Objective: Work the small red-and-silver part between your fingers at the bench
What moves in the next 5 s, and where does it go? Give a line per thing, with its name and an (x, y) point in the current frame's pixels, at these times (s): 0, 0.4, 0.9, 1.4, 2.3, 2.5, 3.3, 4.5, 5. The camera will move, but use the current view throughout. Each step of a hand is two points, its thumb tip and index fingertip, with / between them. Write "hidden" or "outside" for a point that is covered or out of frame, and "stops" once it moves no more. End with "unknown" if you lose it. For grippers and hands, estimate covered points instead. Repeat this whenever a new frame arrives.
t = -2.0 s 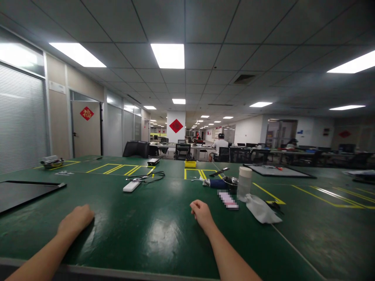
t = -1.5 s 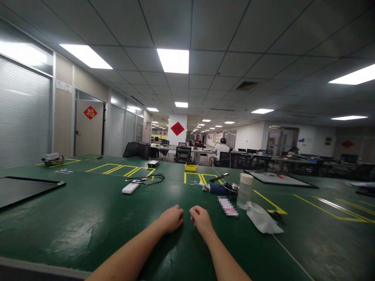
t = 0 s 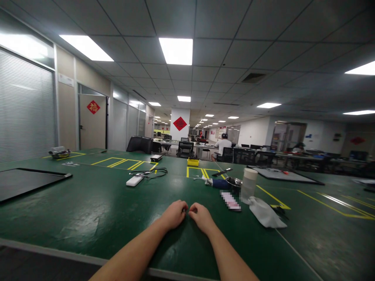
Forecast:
right hand: (191, 213)/(190, 213) (191, 212)/(189, 209) (191, 209)/(189, 209) (191, 205)/(190, 209) (191, 208)/(189, 207) (192, 208)/(189, 206) (191, 212)/(188, 208) (189, 205)/(188, 210) (192, 200)/(188, 209)

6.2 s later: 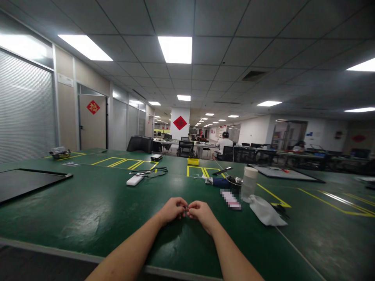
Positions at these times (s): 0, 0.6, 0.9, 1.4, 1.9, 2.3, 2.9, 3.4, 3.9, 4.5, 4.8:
left hand: (184, 211)/(188, 208) (184, 196)/(188, 206) (183, 195)/(188, 206) (186, 203)/(189, 208) (186, 211)/(189, 209) (186, 209)/(188, 208) (187, 204)/(187, 207) (186, 203)/(187, 206) (185, 211)/(188, 209) (185, 202)/(188, 207) (186, 201)/(188, 206)
right hand: (189, 212)/(188, 209) (202, 194)/(191, 206) (204, 194)/(190, 206) (193, 200)/(189, 207) (189, 211)/(188, 209) (193, 198)/(189, 208) (197, 195)/(189, 207) (195, 197)/(189, 207) (190, 212)/(187, 209) (195, 196)/(189, 207) (196, 195)/(189, 207)

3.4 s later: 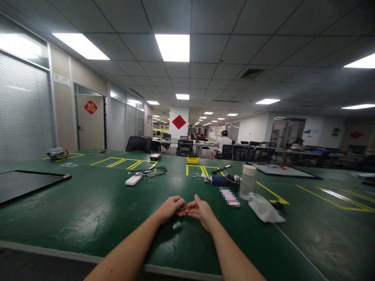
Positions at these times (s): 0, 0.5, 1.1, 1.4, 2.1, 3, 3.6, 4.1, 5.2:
left hand: (185, 202)/(186, 205) (184, 210)/(187, 208) (184, 201)/(187, 205) (185, 199)/(187, 205) (184, 199)/(186, 205) (184, 208)/(187, 207) (184, 200)/(187, 205) (184, 201)/(187, 205) (184, 209)/(187, 203)
right hand: (194, 196)/(188, 206) (189, 211)/(187, 208) (194, 195)/(188, 206) (195, 194)/(188, 206) (195, 194)/(188, 206) (188, 210)/(187, 209) (196, 194)/(188, 205) (195, 195)/(188, 206) (187, 209)/(188, 208)

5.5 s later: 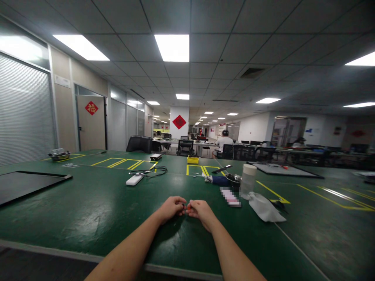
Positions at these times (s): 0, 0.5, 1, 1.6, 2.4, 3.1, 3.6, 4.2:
right hand: (189, 200)/(188, 207) (189, 201)/(187, 207) (189, 210)/(187, 208) (188, 209)/(188, 208) (190, 211)/(187, 207) (188, 209)/(188, 208) stops

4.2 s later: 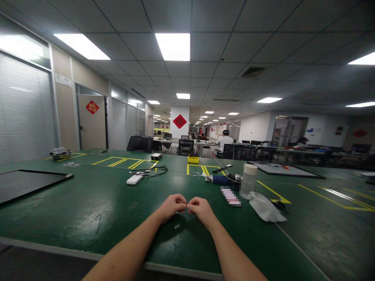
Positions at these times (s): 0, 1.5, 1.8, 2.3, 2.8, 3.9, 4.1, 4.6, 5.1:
left hand: (186, 208)/(186, 205) (186, 210)/(185, 208) (187, 211)/(187, 204) (188, 210)/(188, 204) (186, 206)/(188, 205) (185, 209)/(184, 210) (175, 203)/(172, 205) unknown
right hand: (187, 206)/(188, 207) (187, 212)/(187, 208) (185, 215)/(184, 203) (185, 212)/(185, 205) (185, 212)/(184, 197) (189, 202)/(188, 197) (190, 202)/(189, 198) (188, 204)/(186, 204) (187, 204)/(187, 208)

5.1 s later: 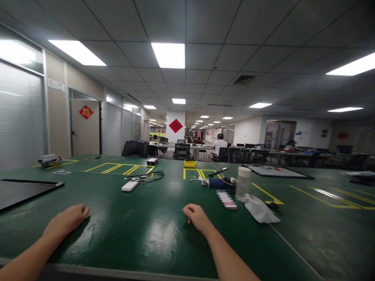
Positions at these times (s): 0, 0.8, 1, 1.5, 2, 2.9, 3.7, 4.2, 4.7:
right hand: (184, 209)/(183, 214) (189, 218)/(187, 218) (188, 217)/(185, 216) (199, 234)/(197, 226) (196, 220)/(190, 219) (191, 213)/(188, 212) stops

